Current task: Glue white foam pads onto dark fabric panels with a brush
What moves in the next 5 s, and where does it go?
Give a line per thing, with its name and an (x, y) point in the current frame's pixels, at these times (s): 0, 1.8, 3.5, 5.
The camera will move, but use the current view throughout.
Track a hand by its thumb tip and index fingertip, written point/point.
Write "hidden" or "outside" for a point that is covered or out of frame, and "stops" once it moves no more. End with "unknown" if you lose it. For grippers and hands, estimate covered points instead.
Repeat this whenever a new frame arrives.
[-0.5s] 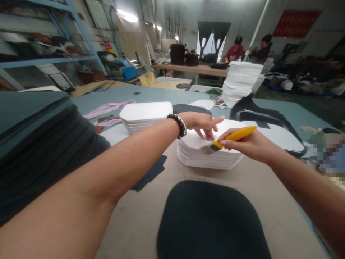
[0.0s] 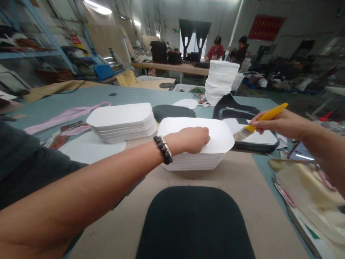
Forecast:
yellow-handled glue brush: (260, 122) (219, 132) hidden (270, 238)
white foam pad: (196, 134) (157, 42) (243, 197) (200, 239)
right hand: (251, 121)/(252, 123) (209, 141)/(213, 139) unknown

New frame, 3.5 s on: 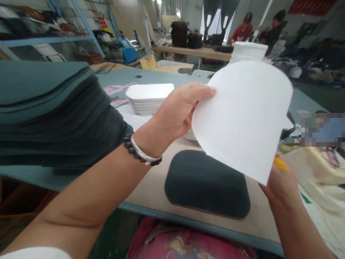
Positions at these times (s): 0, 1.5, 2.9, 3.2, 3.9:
yellow-handled glue brush: hidden (262, 188) (263, 193) (263, 196) (259, 186)
white foam pad: (245, 119) (208, 180) (211, 184) (212, 182) (209, 178)
left hand: (211, 95)/(212, 99) (175, 168)/(169, 176) (174, 169)/(170, 175) (175, 171)/(171, 176) (193, 170)/(189, 156)

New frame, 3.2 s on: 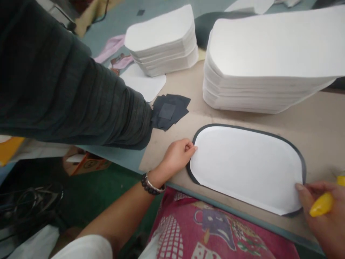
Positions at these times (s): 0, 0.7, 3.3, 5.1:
yellow-handled glue brush: (330, 198) (332, 186) hidden (305, 141)
white foam pad: (246, 168) (247, 166) (238, 168) (238, 168)
small dark fabric patch: (167, 111) (167, 111) (167, 107) (240, 140)
left hand: (197, 149)/(193, 154) (221, 153)/(216, 134) (172, 114)/(174, 118) (227, 128)/(214, 128)
right hand: (296, 188)/(312, 191) (296, 186)/(304, 184) unknown

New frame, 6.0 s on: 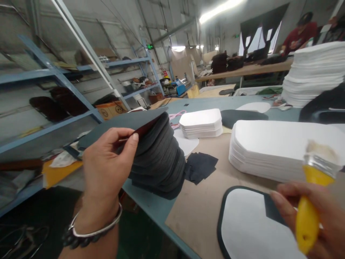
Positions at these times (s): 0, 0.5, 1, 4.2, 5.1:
yellow-handled glue brush: (272, 172) (214, 137) outside outside (255, 100)
dark rounded fabric panel: (127, 126) (151, 148) outside (274, 230) (274, 230)
left hand: (136, 136)/(135, 135) (216, 229)/(224, 221) (190, 215)/(206, 205) (288, 179)/(292, 171) (300, 175)/(298, 157)

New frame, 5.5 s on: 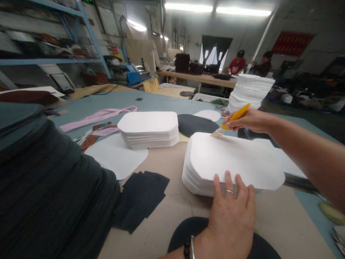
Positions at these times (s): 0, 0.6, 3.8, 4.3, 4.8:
yellow-handled glue brush: (232, 120) (270, 126) (260, 159) (311, 187) outside
white foam pad: (235, 160) (235, 160) (265, 6) outside (275, 195)
right hand: (225, 126)/(224, 123) (262, 127)/(264, 130) (248, 174)/(250, 167) (294, 189)/(276, 176) outside

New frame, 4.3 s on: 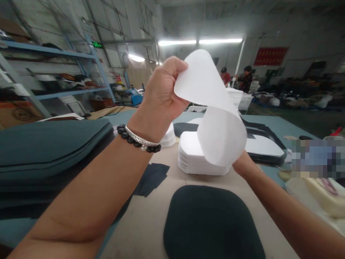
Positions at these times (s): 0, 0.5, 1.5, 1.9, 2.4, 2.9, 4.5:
yellow-handled glue brush: (239, 147) (269, 158) (271, 225) (270, 225) (269, 223) (266, 219) (272, 223)
white foam pad: (216, 104) (202, 140) (212, 226) (212, 225) (213, 225) (212, 221) (218, 227)
left hand: (190, 67)/(190, 64) (168, 129)/(167, 130) (175, 209)/(169, 222) (175, 210)/(170, 222) (176, 211)/(170, 221) (178, 211)/(171, 217) (212, 229)/(209, 202)
right hand: (220, 143)/(219, 142) (252, 158)/(263, 156) (256, 231)/(261, 233) (255, 232)/(262, 235) (255, 234)/(261, 234) (257, 228)/(257, 223) (256, 233)/(265, 234)

